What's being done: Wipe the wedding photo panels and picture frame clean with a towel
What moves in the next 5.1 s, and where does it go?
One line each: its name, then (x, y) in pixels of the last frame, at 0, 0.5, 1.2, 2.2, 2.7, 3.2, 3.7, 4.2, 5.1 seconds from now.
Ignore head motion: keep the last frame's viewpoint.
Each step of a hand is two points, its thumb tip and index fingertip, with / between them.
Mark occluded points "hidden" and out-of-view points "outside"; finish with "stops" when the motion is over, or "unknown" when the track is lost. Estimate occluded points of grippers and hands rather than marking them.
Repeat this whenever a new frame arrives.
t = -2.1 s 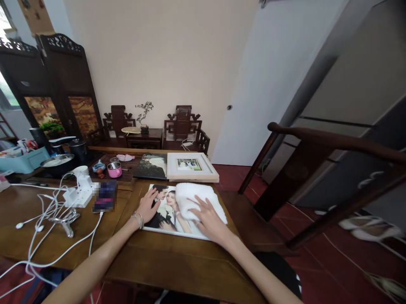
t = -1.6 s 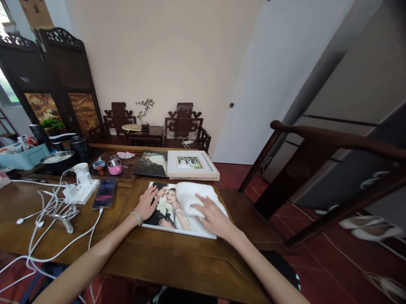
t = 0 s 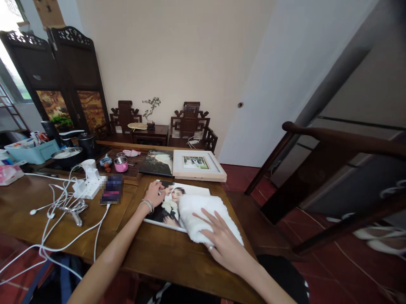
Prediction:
white fluffy towel: (207, 220) (206, 205) (201, 191) (206, 205) (205, 195) (211, 229) (207, 192) (204, 222) (211, 203)
left hand: (164, 192)/(165, 190) (165, 196)/(166, 189) (162, 192)/(165, 186) (165, 194)/(167, 188) (166, 194)/(166, 190) (171, 201)/(172, 190) (171, 197)/(172, 191) (170, 195)/(172, 197) (169, 195)/(171, 191)
right hand: (215, 246)/(201, 243) (207, 224)/(196, 219) (195, 201)/(191, 196) (203, 221)/(197, 217) (199, 204)/(195, 200) (216, 258)/(208, 260) (199, 199)/(194, 196) (209, 248)/(198, 248) (206, 215)/(201, 212)

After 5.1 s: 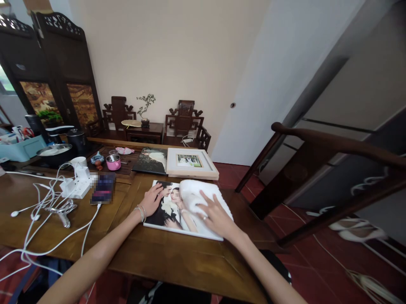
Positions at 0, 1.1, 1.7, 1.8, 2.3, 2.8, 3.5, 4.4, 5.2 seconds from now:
white fluffy towel: (204, 200) (197, 194) (194, 208) (194, 195) (193, 223) (203, 193) (202, 193) (199, 195) (190, 191)
right hand: (199, 212)/(194, 209) (191, 206)/(184, 200) (194, 229)/(185, 227) (189, 209)/(182, 205) (195, 250)/(186, 251) (196, 204)/(191, 201) (196, 204)/(192, 201) (191, 206)/(186, 202) (181, 203)/(176, 199)

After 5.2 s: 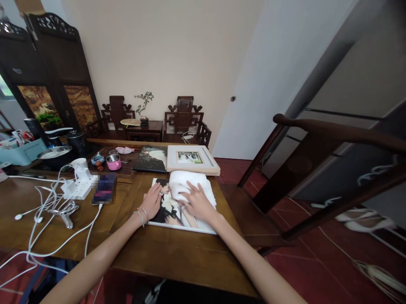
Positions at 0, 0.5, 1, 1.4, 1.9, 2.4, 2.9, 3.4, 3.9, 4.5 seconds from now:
white fluffy towel: (191, 188) (189, 194) (191, 219) (202, 188) (211, 229) (200, 186) (208, 234) (197, 187) (194, 216) (190, 218)
right hand: (183, 200)/(178, 196) (181, 207)/(175, 204) (186, 243)/(180, 244) (194, 196)/(191, 194) (213, 255)/(207, 261) (194, 191)/(190, 189) (215, 266)/(211, 274) (188, 198)/(185, 195) (193, 240)/(186, 241) (185, 241)/(177, 238)

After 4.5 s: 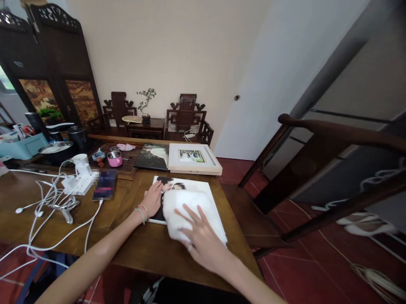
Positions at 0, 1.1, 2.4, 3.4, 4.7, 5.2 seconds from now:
white fluffy towel: (191, 216) (196, 208) (177, 212) (188, 184) hidden hidden
left hand: (161, 192)/(165, 185) (161, 193)/(165, 185) (157, 183)/(160, 177) (164, 194)/(168, 188) (163, 193)/(166, 184) (163, 193)/(166, 185)
right hand: (185, 239)/(177, 236) (191, 226)/(187, 225) (173, 235)/(164, 236) (183, 185)/(180, 182) unknown

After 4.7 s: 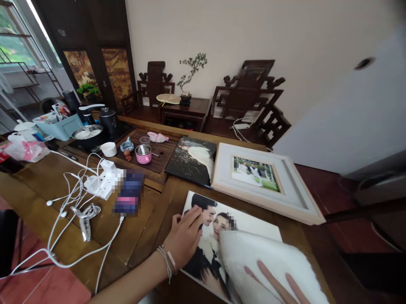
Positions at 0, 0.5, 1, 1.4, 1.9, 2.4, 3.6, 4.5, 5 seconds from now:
white fluffy towel: hidden hidden (279, 259) (280, 280) (272, 241) outside (248, 260) outside (242, 273)
left hand: (201, 231)/(208, 216) (201, 231)/(208, 216) (201, 231)/(208, 216) (199, 228)/(207, 214) (201, 228)/(207, 215) (199, 225)/(205, 210) (201, 218)/(204, 209) (197, 219)/(203, 209) (197, 218)/(204, 207)

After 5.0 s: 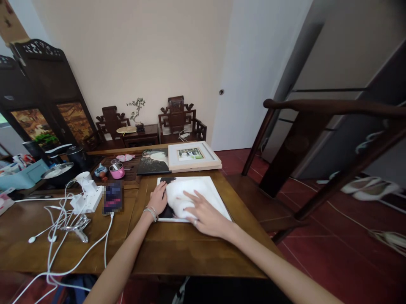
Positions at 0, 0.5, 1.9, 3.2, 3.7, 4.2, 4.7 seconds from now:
white fluffy towel: (191, 198) (206, 179) (214, 212) (196, 183) (197, 190) (195, 203) (200, 182)
right hand: (188, 216)/(184, 216) (199, 185)/(196, 181) (217, 229)/(209, 223) (184, 195)/(181, 192) (187, 203)/(183, 199) (190, 223)/(184, 223) (185, 191)/(181, 189)

